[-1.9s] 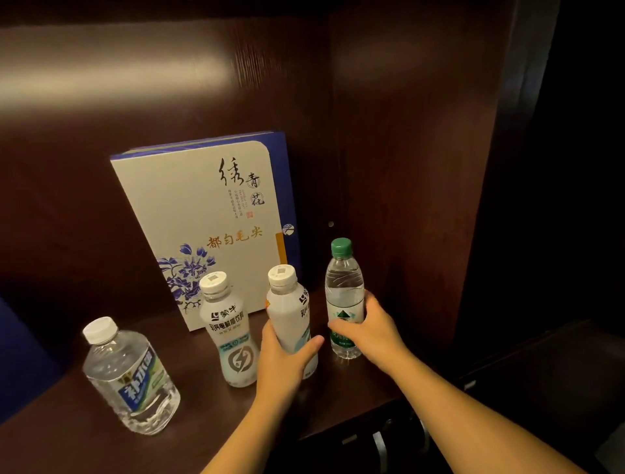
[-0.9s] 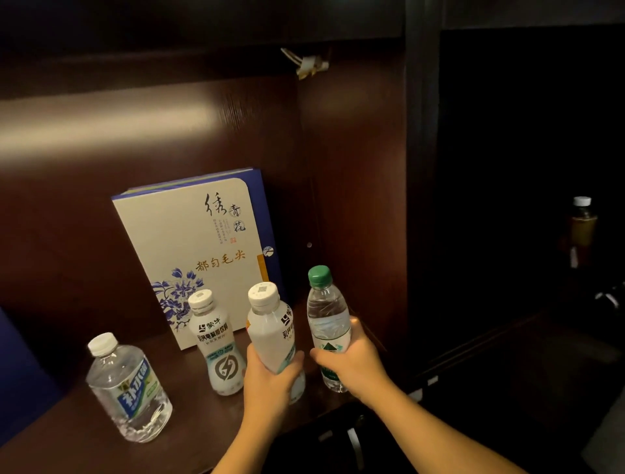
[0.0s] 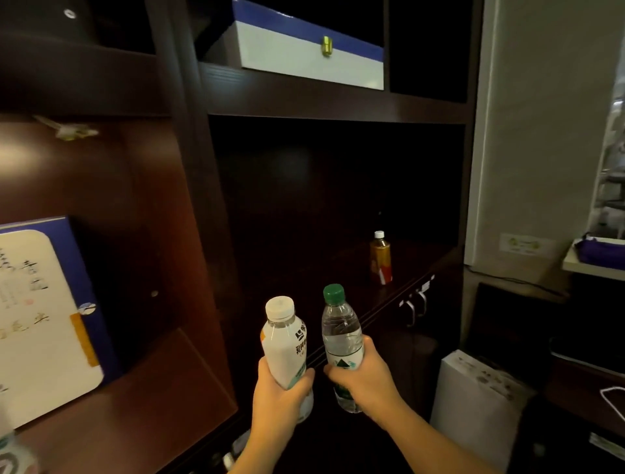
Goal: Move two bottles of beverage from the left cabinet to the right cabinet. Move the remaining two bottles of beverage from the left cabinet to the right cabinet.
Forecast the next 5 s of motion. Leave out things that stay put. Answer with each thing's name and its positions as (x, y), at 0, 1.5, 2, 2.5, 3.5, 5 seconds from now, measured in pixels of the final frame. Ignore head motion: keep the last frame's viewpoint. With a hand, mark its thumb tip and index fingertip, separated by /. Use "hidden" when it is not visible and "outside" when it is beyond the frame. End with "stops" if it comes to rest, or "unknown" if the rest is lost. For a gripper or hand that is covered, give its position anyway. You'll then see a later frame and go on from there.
green-capped water bottle: (343, 349) (366, 261) stops
white drink bottle with teal label: (287, 359) (344, 275) stops
white drink bottle with teal label: (10, 450) (10, 450) (10, 450) (10, 450) (10, 450) outside
left hand: (314, 372)/(287, 355) (358, 284)/(340, 275) (351, 294)/(331, 286) (313, 308)/(311, 311) outside outside
right hand: (325, 372)/(340, 345) (357, 274)/(364, 262) (370, 275)/(374, 265) (347, 279)/(348, 290) (55, 424)/(58, 431) outside

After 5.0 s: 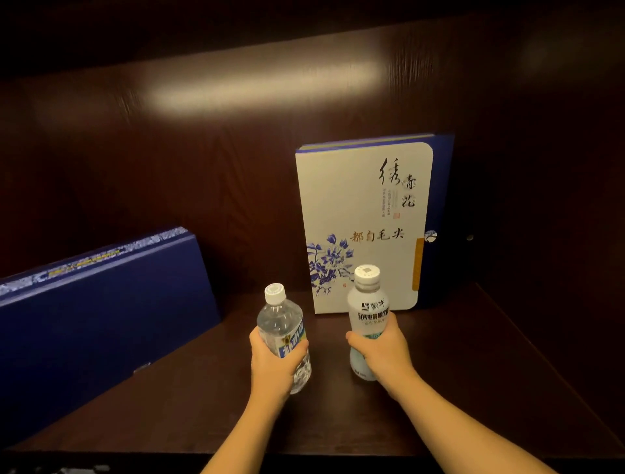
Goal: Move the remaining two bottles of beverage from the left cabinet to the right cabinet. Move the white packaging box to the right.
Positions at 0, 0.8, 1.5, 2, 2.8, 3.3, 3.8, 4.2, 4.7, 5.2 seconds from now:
white drink bottle with teal label: (368, 323) (450, 354) outside outside outside outside outside stops
clear bottle with blue label: (283, 339) (352, 345) outside outside outside outside outside stops
left hand: (307, 344)/(273, 322) (383, 353)/(340, 320) outside outside outside outside outside outside (401, 387)/(387, 409) (276, 320)/(275, 335)
right hand: (348, 338)/(365, 319) (423, 371)/(442, 341) outside outside outside outside outside outside outside (502, 305)/(503, 329)

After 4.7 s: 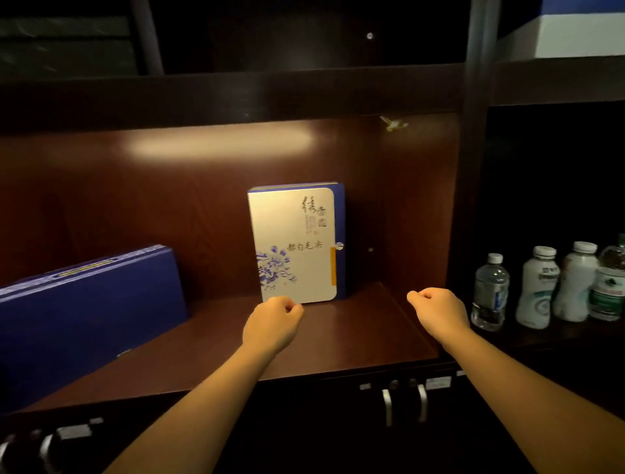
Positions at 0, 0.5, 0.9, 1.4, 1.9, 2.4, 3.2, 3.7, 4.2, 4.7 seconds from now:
white box with blue flowers: (298, 244) (298, 244) (298, 244) (300, 248) (301, 250) (311, 259) (326, 269) (329, 274) stops
left hand: (298, 305)/(293, 320) (234, 293)/(233, 302) (266, 275)/(239, 265) (283, 287)/(270, 275) (279, 293)/(270, 281) (281, 308)/(271, 291) (286, 323)/(271, 303) (286, 332)/(268, 312) stops
right hand: (411, 294)/(424, 312) (363, 276)/(364, 290) (332, 275)/(352, 261) (322, 281)/(328, 266) (327, 287)/(330, 274) (333, 300)/(337, 286) (344, 317)/(349, 303) (347, 328)/(353, 306) (348, 330)/(357, 310) (349, 331)/(359, 311)

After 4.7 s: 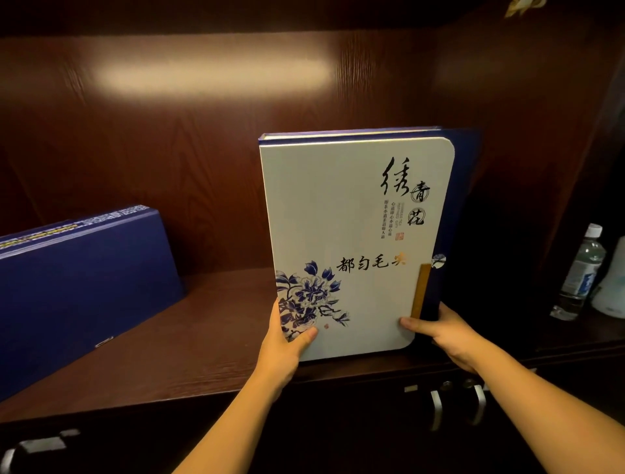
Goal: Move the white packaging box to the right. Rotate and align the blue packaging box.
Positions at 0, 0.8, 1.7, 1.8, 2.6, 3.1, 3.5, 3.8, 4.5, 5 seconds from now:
white box with blue flowers: (364, 248) (348, 252) stops
blue box with patterned stripe: (80, 293) (80, 293) (80, 293) (80, 293) (85, 305) (63, 313) (97, 298) (123, 288) (134, 288) (135, 286)
left hand: (317, 326)/(289, 295) (176, 329)/(133, 305) outside outside outside outside unknown
right hand: (400, 323)/(407, 295) (378, 308)/(422, 305) (149, 284)/(200, 276) (150, 274)/(196, 268) (119, 253)/(160, 246) (97, 256)/(97, 266) unknown

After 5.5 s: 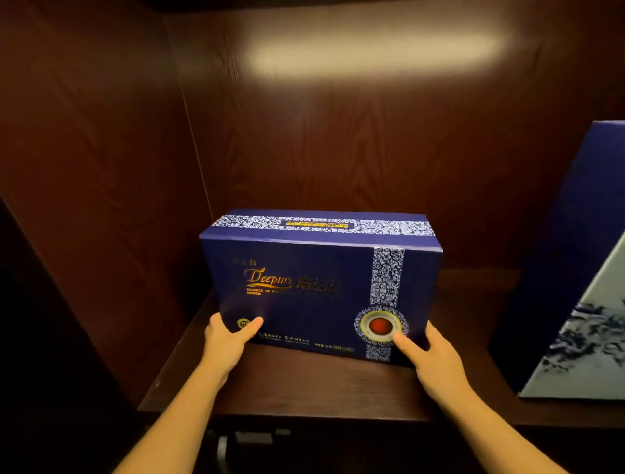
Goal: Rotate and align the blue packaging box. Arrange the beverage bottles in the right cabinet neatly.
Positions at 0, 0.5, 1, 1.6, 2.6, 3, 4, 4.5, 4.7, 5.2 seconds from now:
blue box with patterned stripe: (320, 291) (321, 303) (319, 314) (320, 321) (467, 380) (467, 380) hidden hidden hidden hidden
left hand: (259, 321)/(233, 312) (253, 348)/(221, 344) (250, 359)/(213, 355) (248, 360)/(208, 357) outside/(617, 377) outside outside outside outside outside
right hand: (392, 335)/(403, 310) (407, 343)/(413, 321) (414, 358)/(423, 333) (416, 361)/(422, 338) outside outside outside outside outside outside

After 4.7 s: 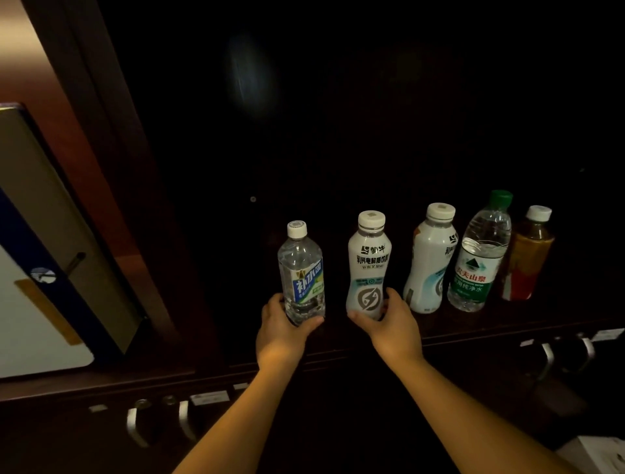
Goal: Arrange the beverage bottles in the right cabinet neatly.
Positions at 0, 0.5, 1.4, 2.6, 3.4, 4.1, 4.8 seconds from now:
left hand: (323, 316)/(282, 293) (307, 315)/(284, 290) (305, 316)/(284, 290) stops
right hand: (349, 312)/(377, 292) (347, 311)/(371, 298) (351, 311)/(365, 295) (418, 296)/(435, 283) (403, 303)/(425, 287) (426, 303)/(454, 291) (450, 292)/(485, 285)

